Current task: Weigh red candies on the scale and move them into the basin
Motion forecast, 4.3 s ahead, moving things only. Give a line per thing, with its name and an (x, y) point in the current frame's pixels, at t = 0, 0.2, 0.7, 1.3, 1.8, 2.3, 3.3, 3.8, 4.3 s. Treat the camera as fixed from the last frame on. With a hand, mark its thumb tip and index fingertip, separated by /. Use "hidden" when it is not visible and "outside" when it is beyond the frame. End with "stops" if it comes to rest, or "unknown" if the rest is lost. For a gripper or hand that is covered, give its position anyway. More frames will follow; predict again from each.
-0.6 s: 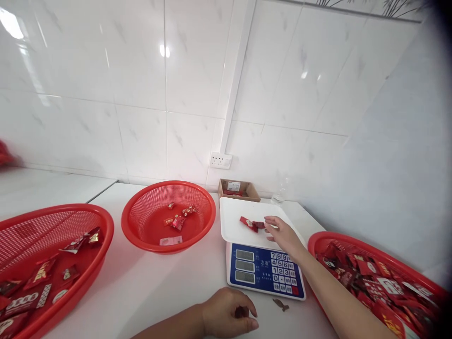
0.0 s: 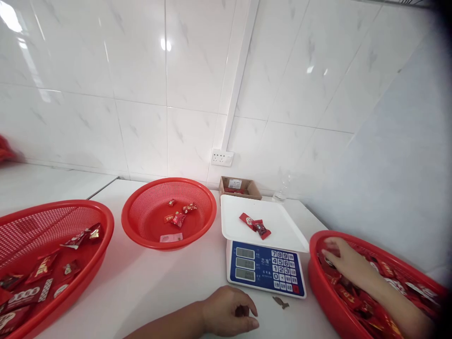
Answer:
red and gold candy packet: hidden hidden hidden (357, 254) (299, 227) (282, 213) (265, 218) (258, 216) (252, 214)

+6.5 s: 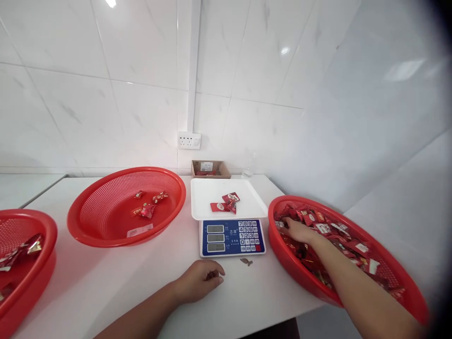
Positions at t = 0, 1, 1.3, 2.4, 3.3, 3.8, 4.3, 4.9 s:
white and gold snack packet: hidden (289, 206) (266, 198) hidden (229, 199) stops

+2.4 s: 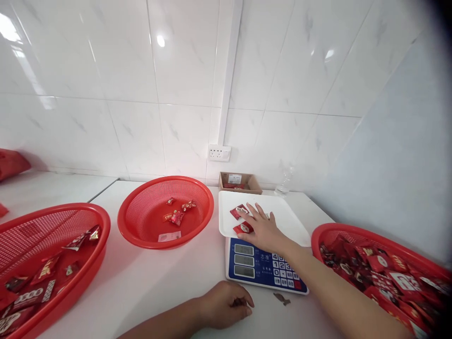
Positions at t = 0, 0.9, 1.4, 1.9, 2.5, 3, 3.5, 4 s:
small dark red foil candy: hidden hidden hidden hidden (277, 235) (255, 231) stops
right hand: (238, 234)/(238, 212) (324, 261)/(322, 263) (328, 263)/(324, 265) unknown

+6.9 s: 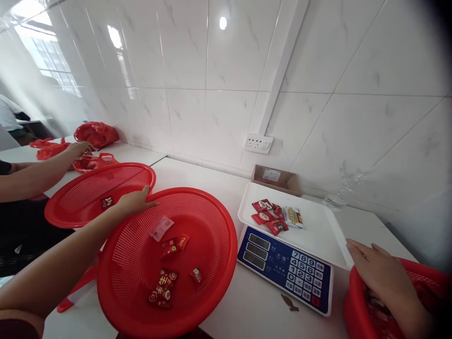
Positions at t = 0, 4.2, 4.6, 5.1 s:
red plastic basket with pink label: (168, 262) (107, 187) stops
red plastic basket: (99, 193) (194, 181) stops
left hand: (159, 202)/(149, 187) (187, 207)/(189, 208) (184, 216)/(189, 216) (167, 196)/(172, 198)

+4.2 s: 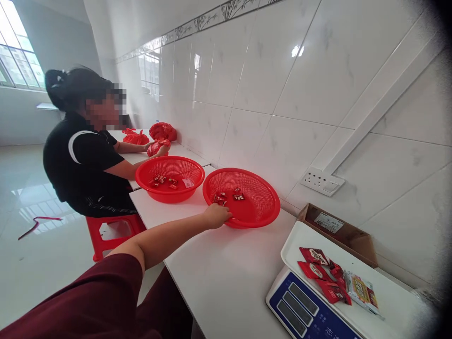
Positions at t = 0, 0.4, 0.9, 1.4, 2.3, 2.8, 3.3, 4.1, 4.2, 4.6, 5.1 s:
red plastic basket: (242, 197) (244, 197) (241, 199) (237, 200) (236, 205) stops
red candy packet with round white logo: (313, 271) (313, 271) (313, 271) (313, 271) (331, 278) (359, 301) (353, 306) stops
left hand: (226, 219)/(227, 220) (222, 227)/(225, 228) (211, 201)/(214, 204) (238, 207)/(239, 205) (336, 278)/(335, 265) (384, 308)/(360, 292) (360, 292)/(343, 304) (358, 285)/(348, 303) (357, 284)/(345, 302) (352, 283)/(336, 299) (353, 284)/(332, 298)

